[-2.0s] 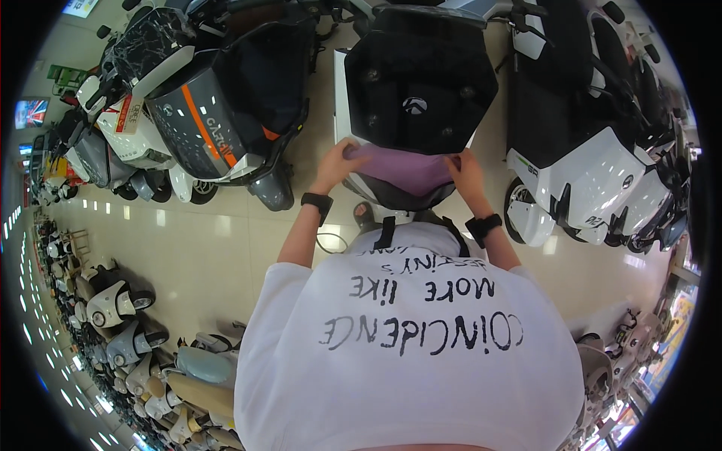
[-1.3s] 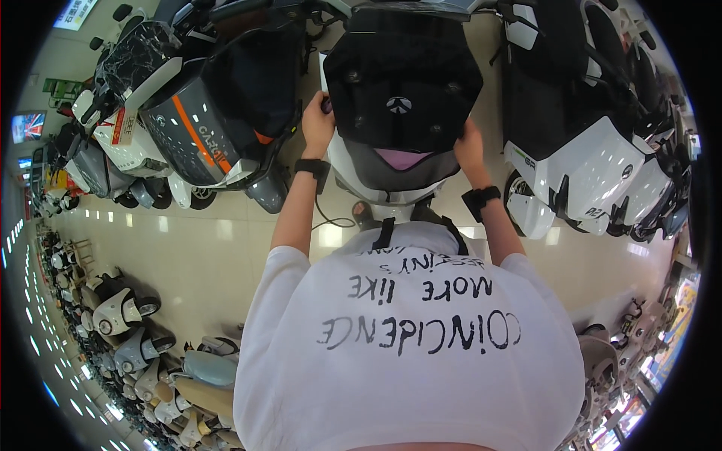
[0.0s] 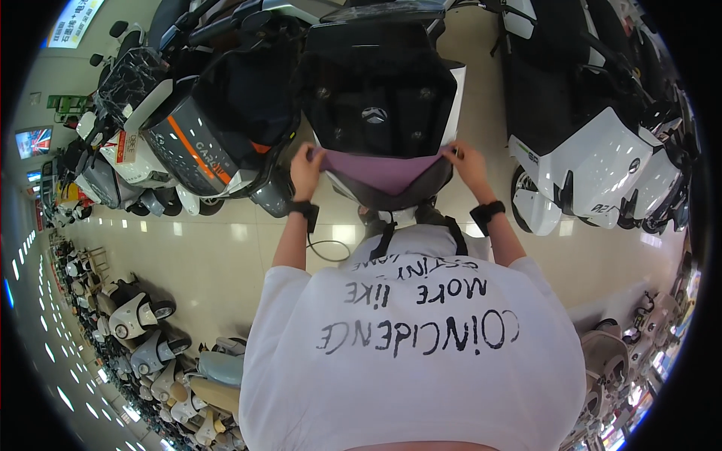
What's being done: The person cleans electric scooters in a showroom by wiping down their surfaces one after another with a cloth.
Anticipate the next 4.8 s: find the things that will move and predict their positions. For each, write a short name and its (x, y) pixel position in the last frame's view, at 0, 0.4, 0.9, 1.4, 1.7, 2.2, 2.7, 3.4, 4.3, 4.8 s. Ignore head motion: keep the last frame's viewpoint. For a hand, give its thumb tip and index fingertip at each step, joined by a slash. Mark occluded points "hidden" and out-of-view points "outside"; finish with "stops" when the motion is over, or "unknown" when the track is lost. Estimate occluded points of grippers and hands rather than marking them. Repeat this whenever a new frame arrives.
purple and gray cleaning cloth: (388, 180) (386, 179) (388, 173) (417, 170) (425, 147) (426, 133) (424, 165) (373, 157) (403, 172) (407, 183)
left hand: (326, 155)/(317, 151) (327, 149)/(319, 149) (335, 150)/(327, 147) (365, 183)/(356, 190) (383, 189)/(385, 184) (398, 178)/(388, 185) (346, 167)/(342, 168) (330, 117)/(325, 110) (387, 161)/(369, 138) (390, 191)/(393, 167)
right hand: (444, 155)/(450, 150) (440, 146)/(444, 142) (440, 117)/(441, 110) (444, 111)/(448, 105) (416, 91)/(413, 72) (437, 95)/(449, 74) (422, 132)/(427, 98) (408, 187)/(414, 158) (426, 184)/(433, 156) (418, 197)/(416, 168)

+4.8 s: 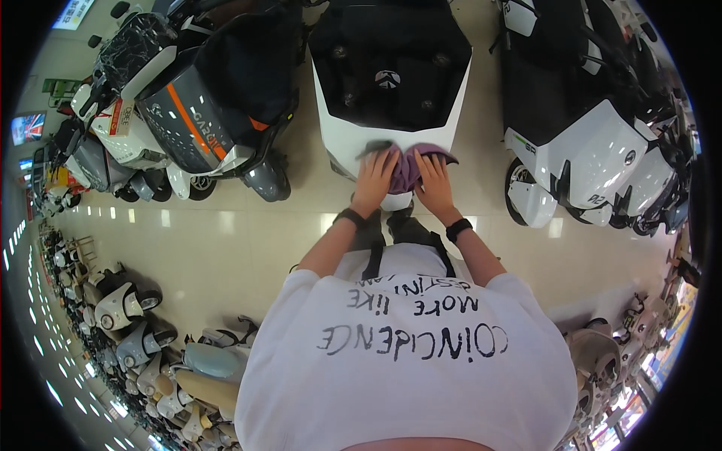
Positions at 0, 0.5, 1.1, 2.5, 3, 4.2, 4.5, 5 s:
purple and gray cleaning cloth: (406, 167) (396, 175) (374, 209) (204, 123) (197, 108) (203, 105) (207, 109) (224, 94)
left hand: (389, 175)/(394, 150) (380, 185)/(387, 168) (350, 217)/(350, 213) (176, 125)/(167, 116) (183, 100)/(167, 94) (197, 78)/(188, 67) (203, 100)/(189, 83) (216, 94)/(203, 84)
right hand: (417, 182)/(417, 152) (401, 195)/(396, 167) (390, 218)/(391, 209) (244, 112)/(247, 99) (205, 100)/(208, 75) (211, 100)/(209, 78) (216, 110)/(212, 89) (242, 65)/(242, 50)

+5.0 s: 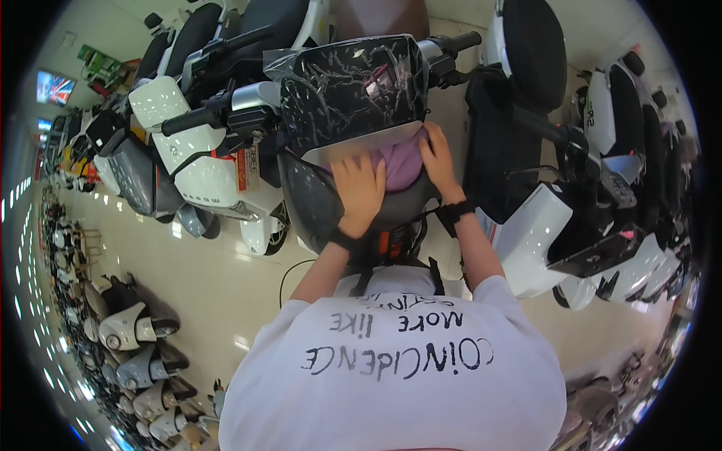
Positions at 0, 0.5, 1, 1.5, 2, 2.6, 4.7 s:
purple and gray cleaning cloth: (389, 173) (372, 207) (358, 187) (365, 211) (368, 228) (372, 196) (345, 211)
left hand: (381, 169)/(362, 149) (376, 209)/(369, 189) (349, 178)/(331, 152) (360, 215)/(345, 192) (364, 235)/(353, 214) (378, 204)/(374, 188) (330, 211)/(312, 192)
right hand: (416, 145)/(419, 126) (416, 190)/(430, 162) (377, 181)/(394, 150) (377, 214)/(372, 191) (382, 235)/(377, 216) (392, 199)/(397, 175) (349, 230)/(341, 205)

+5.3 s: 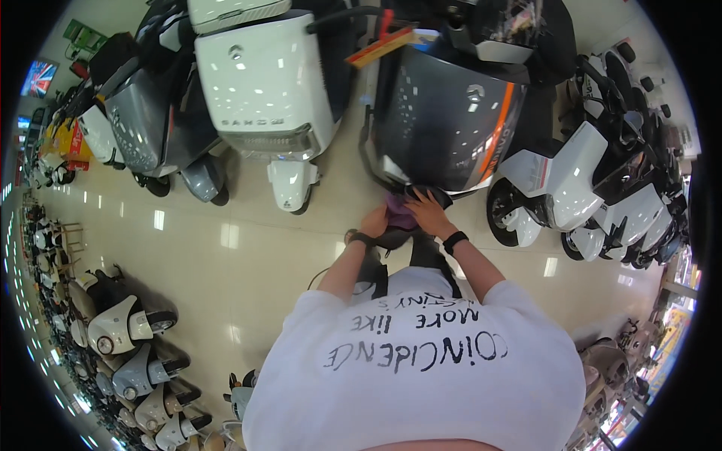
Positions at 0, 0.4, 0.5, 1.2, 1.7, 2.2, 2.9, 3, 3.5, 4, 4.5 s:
purple and gray cleaning cloth: (404, 214) (341, 210) (326, 200) (278, 92) (269, 69) (259, 70) (289, 81) (299, 75) (306, 96) (312, 88) (268, 93)
left hand: (385, 212)/(385, 204) (328, 219)/(323, 211) (311, 210)/(304, 203) (259, 107)/(248, 88) (265, 71)/(246, 52) (244, 68)/(239, 56) (291, 92)/(285, 74) (298, 83)/(292, 68) (301, 118)/(302, 104) (306, 111)/(309, 91) (257, 110)/(248, 100)
right hand: (413, 213)/(404, 201) (359, 208)/(350, 198) (346, 201)/(336, 190) (292, 92)/(289, 67) (275, 61)/(282, 42) (238, 67)/(242, 46) (302, 82)/(309, 61) (308, 72)/(314, 51) (317, 108)/(322, 82) (319, 90)/(337, 67) (253, 97)/(244, 77)

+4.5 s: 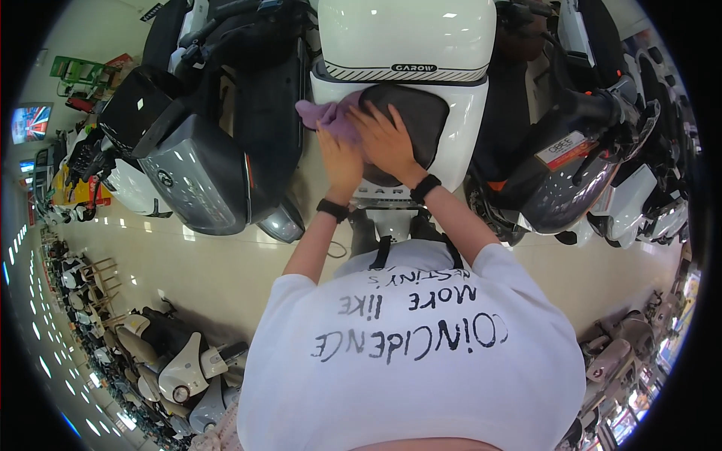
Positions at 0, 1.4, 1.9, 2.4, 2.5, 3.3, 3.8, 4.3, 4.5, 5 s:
purple and gray cleaning cloth: (378, 133) (381, 143) (382, 187) (400, 192) (403, 206) (317, 241) (275, 230) (215, 182) (221, 161) (206, 171)
left hand: (358, 149)/(344, 137) (352, 152)/(334, 134) (358, 205)/(360, 201) (376, 213)/(376, 211) (380, 226)/(379, 223) (298, 255)/(297, 253) (259, 249)/(255, 244) (180, 190)/(175, 183) (221, 159)/(197, 155) (190, 159)/(177, 154)
right hand: (365, 141)/(352, 118) (375, 153)/(371, 125) (378, 204)/(363, 190) (408, 203)/(396, 188) (408, 210)/(402, 198) (334, 233)/(338, 224) (294, 200)/(297, 193) (237, 135)/(235, 125) (236, 145)/(231, 122) (201, 189)/(178, 173)

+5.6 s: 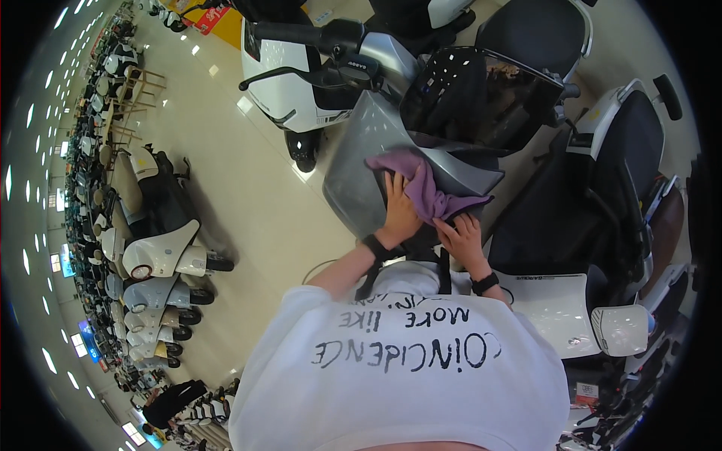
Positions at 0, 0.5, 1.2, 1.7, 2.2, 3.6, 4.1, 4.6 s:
purple and gray cleaning cloth: (428, 200) (406, 199) (422, 174) (387, 201) (400, 199) (440, 193) (407, 230) (377, 248)
left hand: (433, 196)/(421, 163) (394, 185)/(378, 161) (419, 169)/(406, 141) (369, 193)/(361, 174) (393, 190)/(392, 171) (431, 197)/(422, 165) (387, 237)/(393, 223) (367, 250)/(367, 239)
right hand: (440, 230)/(434, 218) (405, 226)/(391, 206) (428, 198)/(424, 175) (396, 223)/(378, 202) (412, 226)/(397, 206) (451, 215)/(454, 199) (414, 249)/(410, 240) (394, 260)/(394, 250)

